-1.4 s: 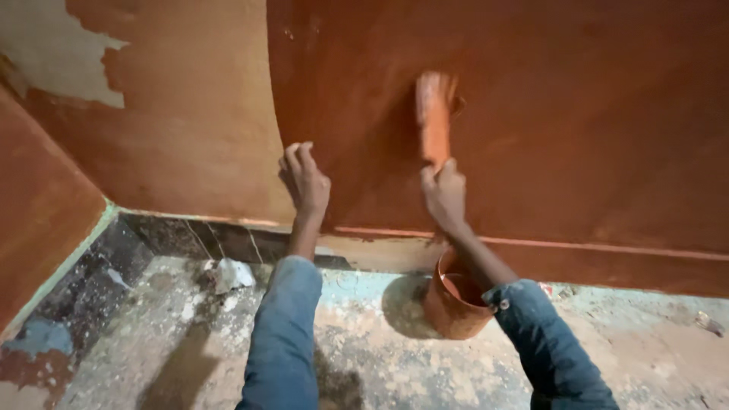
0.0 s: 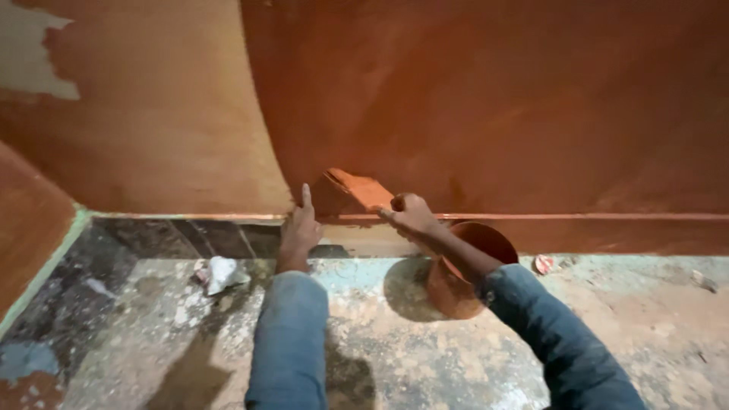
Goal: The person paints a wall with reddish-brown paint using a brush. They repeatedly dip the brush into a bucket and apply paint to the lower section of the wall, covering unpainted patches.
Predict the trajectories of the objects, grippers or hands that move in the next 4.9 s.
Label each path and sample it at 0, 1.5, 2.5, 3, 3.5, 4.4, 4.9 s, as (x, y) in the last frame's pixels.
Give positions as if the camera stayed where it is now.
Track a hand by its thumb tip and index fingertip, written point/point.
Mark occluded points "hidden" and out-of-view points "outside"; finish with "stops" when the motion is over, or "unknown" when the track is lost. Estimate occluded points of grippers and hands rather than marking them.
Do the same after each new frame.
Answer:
wide paint brush: (367, 192) (479, 250) (508, 234) (518, 238) (512, 198) (476, 214) (396, 241)
left hand: (320, 226)/(300, 183) (451, 277)/(449, 219) (453, 277)/(442, 239) (425, 235)/(435, 201) (393, 189)/(387, 183) (378, 223)/(380, 216) (329, 212)/(331, 217)
right hand: (377, 208)/(395, 222) (497, 252)/(496, 247) (536, 224)/(527, 223) (567, 238)/(550, 230) (553, 225)/(559, 220) (511, 228)/(518, 225) (435, 243)/(426, 250)

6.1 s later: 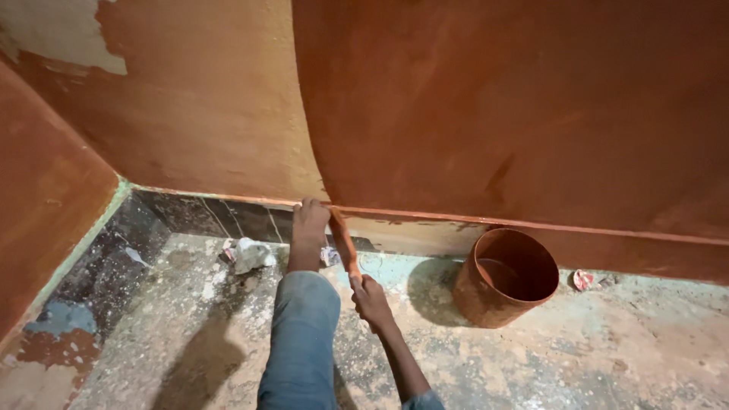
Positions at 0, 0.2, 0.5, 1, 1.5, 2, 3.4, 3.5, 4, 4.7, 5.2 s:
wide paint brush: (345, 245) (370, 241) (443, 254) (451, 250) (375, 262) (456, 272) (374, 243) (355, 237) (341, 257) (418, 257) (426, 263)
left hand: (322, 223)/(327, 214) (320, 225)/(325, 214) (332, 233)/(336, 218) (374, 235)/(377, 227) (360, 241)/(361, 222) (332, 263)/(338, 229) (313, 215)/(312, 188) (301, 219)/(302, 190) (285, 244)/(289, 211) (310, 251)/(322, 211) (327, 248)/(337, 208)
right hand: (355, 276)/(356, 290) (375, 269)/(368, 283) (431, 281)/(418, 293) (438, 273)/(433, 285) (381, 284)/(383, 298) (436, 285)/(430, 295) (366, 278)/(364, 287) (352, 273)/(354, 281) (339, 282)/(345, 296) (412, 286)/(411, 297) (419, 279)/(414, 300)

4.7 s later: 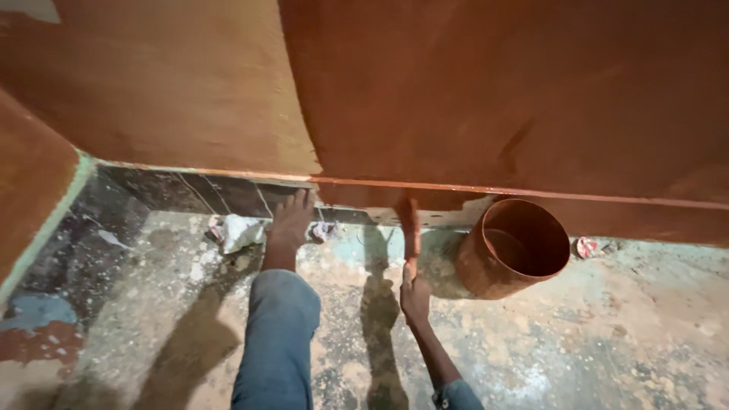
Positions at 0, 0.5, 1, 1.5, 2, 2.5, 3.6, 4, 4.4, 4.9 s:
wide paint brush: (412, 233) (422, 239) (382, 240) (428, 241) (326, 234) (388, 235) (325, 237) (428, 269) (350, 235) (368, 228)
left hand: (299, 232)/(310, 190) (317, 229)/(325, 185) (313, 214)/(323, 186) (330, 230)/(331, 197) (313, 208)/(315, 201) (297, 216)/(296, 190) (297, 218)/(292, 186) (296, 225)/(299, 188) (291, 228)/(292, 188) (307, 216)/(307, 183)
right hand: (407, 264)/(407, 275) (414, 256)/(410, 278) (389, 268)/(386, 281) (421, 257)/(401, 265) (327, 250)/(315, 268) (385, 254)/(372, 263) (335, 256)/(325, 277) (430, 273)/(410, 275) (353, 249)/(340, 268) (380, 248)/(394, 255)

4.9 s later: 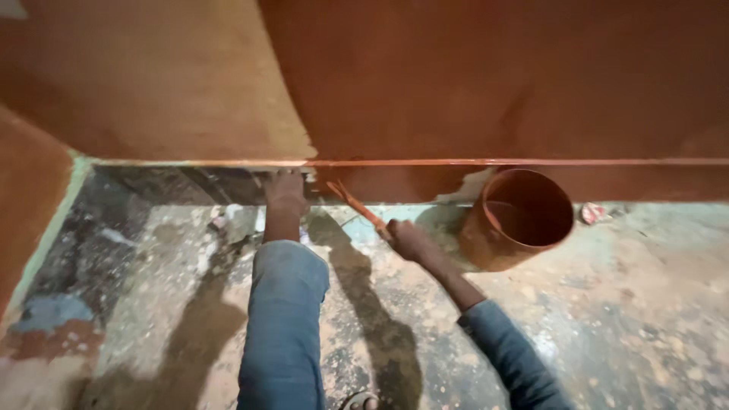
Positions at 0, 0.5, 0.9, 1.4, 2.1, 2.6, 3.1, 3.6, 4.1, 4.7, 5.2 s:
wide paint brush: (362, 210) (559, 184) (553, 218) (531, 199) (626, 224) (673, 248) (659, 224) (669, 227) outside (711, 277) (710, 286)
reddish-brown paint bucket: (518, 220) (518, 220) (526, 219) (522, 213) (606, 238) (643, 248) (651, 240) (664, 239) (652, 242) (644, 253) (644, 253)
left hand: (301, 203)/(298, 170) (403, 232)/(415, 190) (489, 206)/(469, 198) (481, 195)/(469, 198) (571, 218)/(554, 213) (590, 253)/(575, 204) (611, 265)/(597, 198) (618, 264)/(609, 200) (613, 263)/(604, 214) (575, 261)/(549, 221) (515, 233)/(504, 190)
right hand: (375, 229)/(390, 235) (608, 207)/(584, 189) (589, 225)/(585, 225) (554, 214)/(569, 219) (653, 261)/(667, 275) (684, 247)/(715, 284) (678, 236)/(652, 221) outside/(690, 220) outside outside outside

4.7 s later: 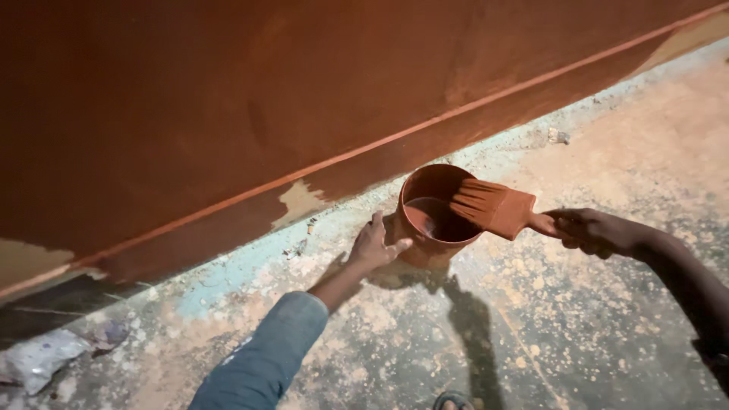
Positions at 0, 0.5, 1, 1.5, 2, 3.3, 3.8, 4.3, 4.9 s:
wide paint brush: (505, 212) (508, 219) (419, 227) (333, 217) (358, 208) (371, 204) (309, 240) (329, 229) (308, 234)
left hand: (408, 245)/(378, 214) (348, 243)/(324, 204) (263, 236)/(225, 183) (242, 235)/(263, 184) (274, 251)/(288, 223) (255, 263)/(264, 239) (249, 259)/(257, 241) (243, 278)/(249, 228) (253, 259)/(267, 220)
right hand: (566, 221)/(553, 215) (551, 226)/(553, 247) (445, 261)/(451, 259) (353, 252)/(351, 232) (356, 238)/(367, 255) (359, 228)/(363, 239) (308, 270)/(317, 275) (326, 253)/(337, 262) (309, 241)/(303, 258)

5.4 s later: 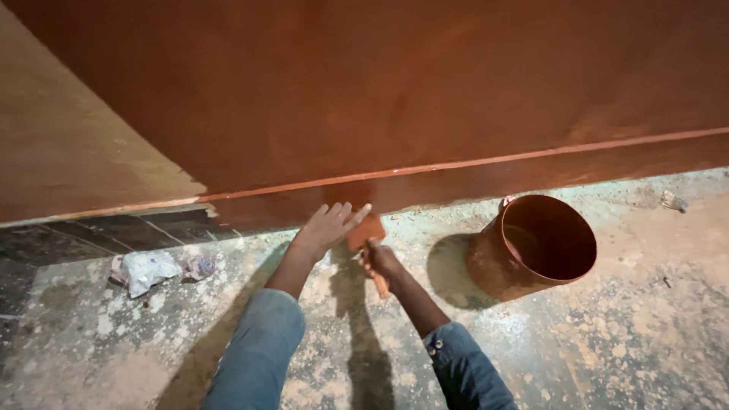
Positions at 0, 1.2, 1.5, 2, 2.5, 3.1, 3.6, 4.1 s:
wide paint brush: (367, 233) (367, 231) (447, 233) (357, 240) (466, 214) (372, 232) (276, 245) (255, 241)
left hand: (336, 225)/(368, 201) (301, 228)/(332, 204) (301, 249)/(326, 212) (310, 259)/(325, 198) (321, 264)/(331, 204) (298, 224)/(287, 178) (187, 262)/(154, 224) (197, 257)/(167, 217)
right hand: (371, 236)/(361, 252) (373, 241)/(365, 254) (438, 243)/(423, 246) (359, 262)/(366, 261) (447, 227)/(449, 234) (384, 263)/(395, 259) (294, 270)/(304, 276) (264, 261)/(275, 268)

